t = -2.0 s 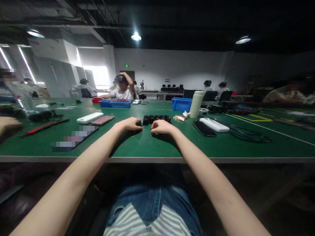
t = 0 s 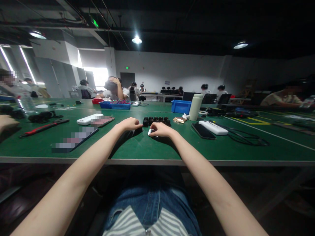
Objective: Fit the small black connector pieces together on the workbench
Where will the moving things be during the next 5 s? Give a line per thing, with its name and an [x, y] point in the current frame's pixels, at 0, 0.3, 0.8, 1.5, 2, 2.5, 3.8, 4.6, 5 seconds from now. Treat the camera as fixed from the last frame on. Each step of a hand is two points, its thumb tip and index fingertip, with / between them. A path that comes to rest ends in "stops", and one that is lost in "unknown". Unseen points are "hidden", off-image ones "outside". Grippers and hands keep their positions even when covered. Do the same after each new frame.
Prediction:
small black connector piece: [151, 131] [152, 128] [152, 126] [153, 125] stops
left hand: [143, 126]/[137, 129] [145, 126]/[138, 129] [146, 126]/[138, 130] [145, 128]/[141, 129] [145, 129]/[141, 129] [145, 128]/[143, 127] [144, 129]/[143, 127] [143, 131]/[145, 127] [143, 131]/[147, 123]
right hand: [150, 136]/[150, 131] [152, 133]/[149, 129] [150, 129]/[149, 127] [153, 126]/[150, 126] [152, 130]/[151, 125] [154, 131]/[153, 130] [155, 125]/[153, 120] [154, 131]/[154, 126] [155, 129]/[153, 127]

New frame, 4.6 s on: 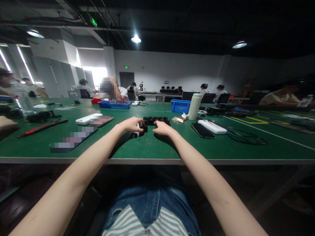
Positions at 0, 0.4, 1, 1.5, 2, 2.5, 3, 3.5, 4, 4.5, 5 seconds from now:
right hand: [153, 131]/[153, 125] [155, 129]/[153, 127] [154, 123]/[152, 118] [151, 124]/[151, 124] [151, 128]/[151, 128] [152, 125]/[152, 125] [153, 123]/[150, 120] [151, 124]/[151, 122] [153, 123]/[152, 124] [153, 126]/[152, 125] [152, 128]/[152, 129]

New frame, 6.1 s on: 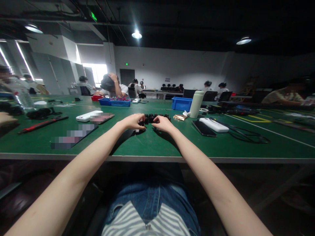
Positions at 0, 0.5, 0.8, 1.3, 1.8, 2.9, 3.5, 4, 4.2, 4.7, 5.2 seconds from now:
left hand: [146, 129]/[144, 122] [148, 127]/[142, 125] [148, 126]/[143, 125] [148, 129]/[144, 125] [147, 129]/[140, 128] [142, 129]/[145, 123] [148, 124]/[143, 124] [149, 125]/[143, 128] [149, 130]/[142, 129] [144, 129]/[147, 124] [141, 128]/[147, 124]
right hand: [152, 125]/[154, 122] [151, 126]/[154, 129] [152, 124]/[152, 124] [154, 121]/[154, 120] [153, 121]/[153, 115] [153, 123]/[151, 121] [154, 121]/[152, 117] [150, 128]/[151, 126] [151, 126]/[152, 126] [153, 122]/[153, 122] [154, 125]/[154, 125]

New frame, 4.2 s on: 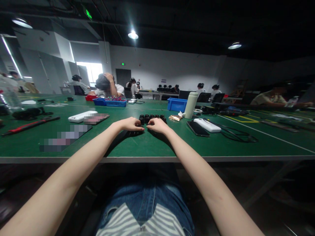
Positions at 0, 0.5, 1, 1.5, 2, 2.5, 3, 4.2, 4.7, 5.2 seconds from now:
left hand: [145, 130]/[138, 130] [140, 129]/[143, 124] [137, 129]/[142, 124] [142, 128]/[143, 126] [140, 126]/[143, 127] [137, 127]/[144, 124] [138, 123]/[142, 122] [141, 131]/[142, 125] [141, 131]/[141, 125] [141, 124]/[135, 128]
right hand: [147, 127]/[148, 126] [149, 122]/[149, 122] [149, 125]/[150, 125] [148, 126]/[151, 123] [150, 127]/[149, 125] [150, 122]/[150, 120] [150, 123]/[149, 119] [151, 125]/[152, 126] [148, 131]/[151, 129] [149, 127]/[149, 126]

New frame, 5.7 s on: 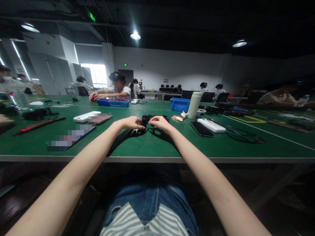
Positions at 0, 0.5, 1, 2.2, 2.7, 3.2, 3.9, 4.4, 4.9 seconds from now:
small black connector piece: [143, 124] [144, 123] [145, 122] [145, 120] [145, 118] hidden hidden hidden hidden
small black connector piece: [151, 124] [150, 124] [150, 122] [150, 120] [151, 118] [152, 115] [152, 118] [149, 125] [148, 126]
left hand: [145, 129]/[141, 129] [146, 129]/[145, 124] [148, 127]/[147, 122] [149, 125]/[152, 117] [152, 123]/[151, 110] [151, 122]/[149, 117] [138, 113]/[137, 111] [131, 125]/[130, 123] [132, 124]/[130, 124]
right hand: [149, 123]/[148, 124] [148, 123]/[147, 124] [148, 124]/[148, 122] [151, 120]/[149, 117] [149, 119]/[150, 115] [149, 120]/[151, 115] [149, 121]/[152, 116] [148, 131]/[145, 128] [151, 129]/[145, 128]

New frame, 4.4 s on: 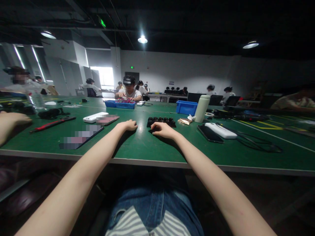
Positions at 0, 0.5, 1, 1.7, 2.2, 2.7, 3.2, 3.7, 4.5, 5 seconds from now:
small black connector piece: [156, 128] [155, 129] [155, 129] [158, 122] [159, 121] [158, 120] [158, 121] [156, 121] [156, 122] [156, 125]
small black connector piece: hidden hidden [137, 129] [153, 122] [154, 120] [153, 121] [154, 121] [153, 121] [151, 122] [152, 125]
left hand: [137, 127]/[136, 125] [138, 127]/[136, 126] [138, 128]/[138, 125] [155, 123]/[156, 121] [156, 123]/[154, 119] [155, 118]/[152, 117] [155, 117]/[154, 120] [154, 118]/[153, 118] [149, 116]/[149, 117] [140, 129]/[135, 128]
right hand: [154, 134]/[152, 131] [157, 133]/[151, 131] [157, 133]/[151, 131] [154, 124]/[156, 121] [157, 124]/[160, 120] [158, 124]/[160, 121] [162, 125]/[160, 123] [159, 121]/[159, 118] [157, 126]/[157, 124] [157, 129]/[155, 127]

